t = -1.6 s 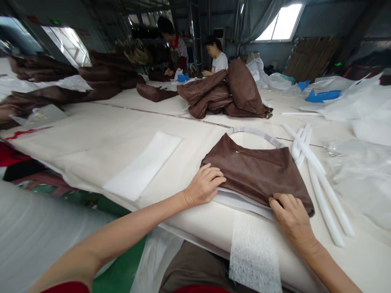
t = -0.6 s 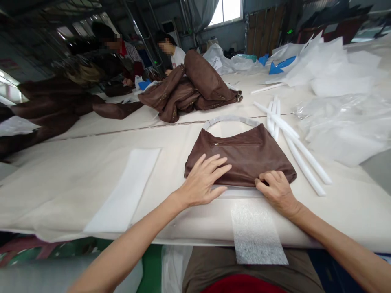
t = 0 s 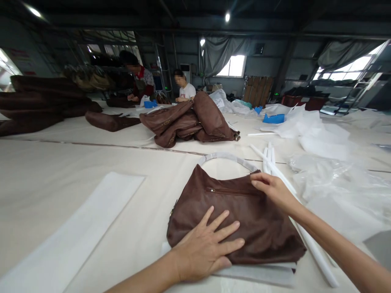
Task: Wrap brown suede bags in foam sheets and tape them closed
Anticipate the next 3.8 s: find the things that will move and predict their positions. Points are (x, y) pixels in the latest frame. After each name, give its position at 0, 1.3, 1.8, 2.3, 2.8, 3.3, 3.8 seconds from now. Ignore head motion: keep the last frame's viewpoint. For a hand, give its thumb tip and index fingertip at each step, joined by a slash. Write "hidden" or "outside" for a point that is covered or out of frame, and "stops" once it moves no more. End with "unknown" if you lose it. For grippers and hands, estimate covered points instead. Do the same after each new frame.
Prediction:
long translucent white wrapping strip: (247, 285) (239, 209) (238, 212) (239, 216) (238, 223) (234, 220) (233, 219)
left hand: (228, 266)/(245, 244) (233, 266)/(232, 233) (232, 263)/(237, 241) (234, 265)/(237, 242) (227, 251)/(236, 245) (226, 228)/(222, 238) (224, 223)/(218, 235)
right hand: (253, 183)/(250, 180) (252, 223)/(230, 219) (275, 276)/(250, 259) outside (245, 221)/(251, 234) (244, 216)/(254, 228) (244, 214)/(255, 224)

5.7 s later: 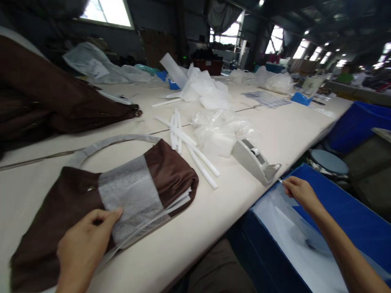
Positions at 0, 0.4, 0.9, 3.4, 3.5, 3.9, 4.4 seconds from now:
brown suede bag: (116, 208) (143, 199) (152, 205) (156, 193) (156, 192) (162, 194) (160, 197)
long translucent white wrapping strip: (131, 198) (133, 201) (130, 204) (130, 205) (129, 204) (127, 207) (136, 202)
piece of clear tape: (279, 180) (145, 212) (124, 191) (133, 188) stops
piece of clear tape: hidden hidden hidden hidden (204, 188) (115, 205) (127, 189)
left hand: (119, 211)/(111, 222) (118, 213)/(112, 228) (118, 215)/(112, 231) (119, 214)/(113, 228) (119, 215)/(113, 228) (120, 216)/(114, 229) (120, 215)/(111, 230)
right hand: (279, 178)/(288, 188) (168, 208)/(178, 216) (142, 186)/(145, 186) unknown

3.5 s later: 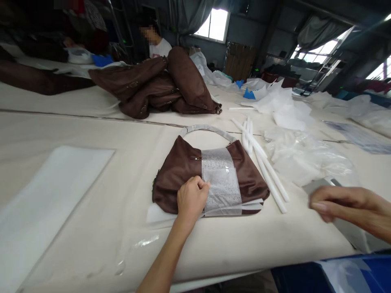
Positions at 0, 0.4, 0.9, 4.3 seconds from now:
brown suede bag: (211, 179) (213, 183) (212, 185) outside
long translucent white wrapping strip: (221, 181) (220, 183) (221, 182) outside
piece of clear tape: (309, 207) (210, 176) (214, 167) hidden
right hand: (318, 204)/(324, 219) (219, 173)/(220, 177) (213, 160)/(222, 150) (354, 226)/(359, 221)

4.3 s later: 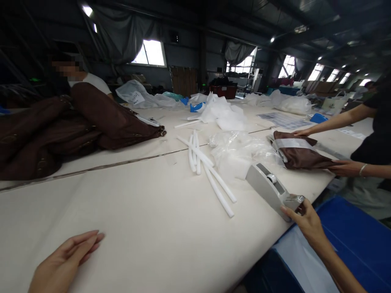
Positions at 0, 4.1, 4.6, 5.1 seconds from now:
grey tape dispenser: (272, 189) hidden hidden (254, 194)
brown suede bag: hidden (86, 240) (80, 250) (112, 234)
right hand: (283, 202)/(288, 194) (103, 205)/(123, 167) (110, 251)/(109, 220) (162, 211)/(163, 202)

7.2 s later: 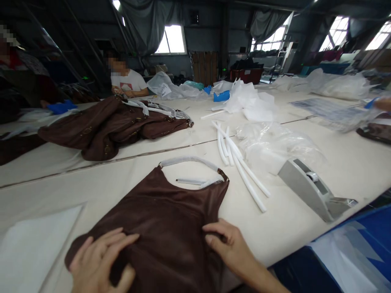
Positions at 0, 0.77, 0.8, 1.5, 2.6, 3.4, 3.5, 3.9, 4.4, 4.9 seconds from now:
brown suede bag: (160, 232) (135, 246) (134, 247) (132, 250) (129, 247) (124, 221) (124, 222) (123, 228) (125, 236) (113, 269)
small white foam sheet: hidden hidden hidden hidden hidden hidden hidden (276, 159) (286, 169) (284, 182)
small white foam sheet: hidden hidden hidden hidden hidden hidden hidden hidden (316, 201) (322, 217)
right hand: (206, 240)/(200, 233) (216, 198)/(219, 195) (217, 198)/(219, 196) (220, 192)/(222, 189) (224, 191)/(227, 187) (280, 180)/(276, 176) (280, 172)/(278, 165) (277, 164)/(277, 164) (296, 171)/(295, 174) (299, 182)/(298, 177)

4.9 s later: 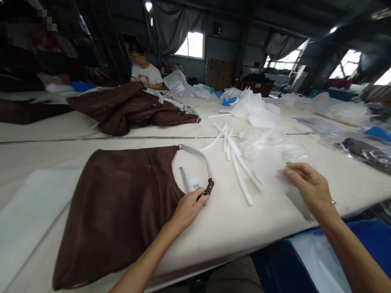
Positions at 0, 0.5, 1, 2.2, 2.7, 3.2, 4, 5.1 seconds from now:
brown suede bag: (119, 213) (123, 209) (123, 210) (124, 208) (126, 208) (122, 211) (125, 205) (152, 182)
small white foam sheet: (272, 173) (213, 197) (208, 186) (204, 189) (200, 188) (199, 189) (201, 198) (208, 193)
small white foam sheet: (293, 186) (260, 187) (260, 187) (260, 187) (260, 187) (260, 187) (260, 187) hidden
left hand: (207, 198)/(205, 204) (203, 195)/(201, 205) (203, 195)/(202, 204) (204, 194)/(206, 191) (201, 193)/(207, 202) (203, 199)/(208, 208) (192, 198)/(198, 198) (211, 197)/(207, 199)
right hand: (284, 171)/(286, 170) (214, 185)/(215, 181) (212, 178)/(208, 178) (219, 199)/(218, 184) (203, 189)/(207, 190) (210, 195)/(201, 180) (209, 194)/(201, 201) (301, 185)/(296, 186)

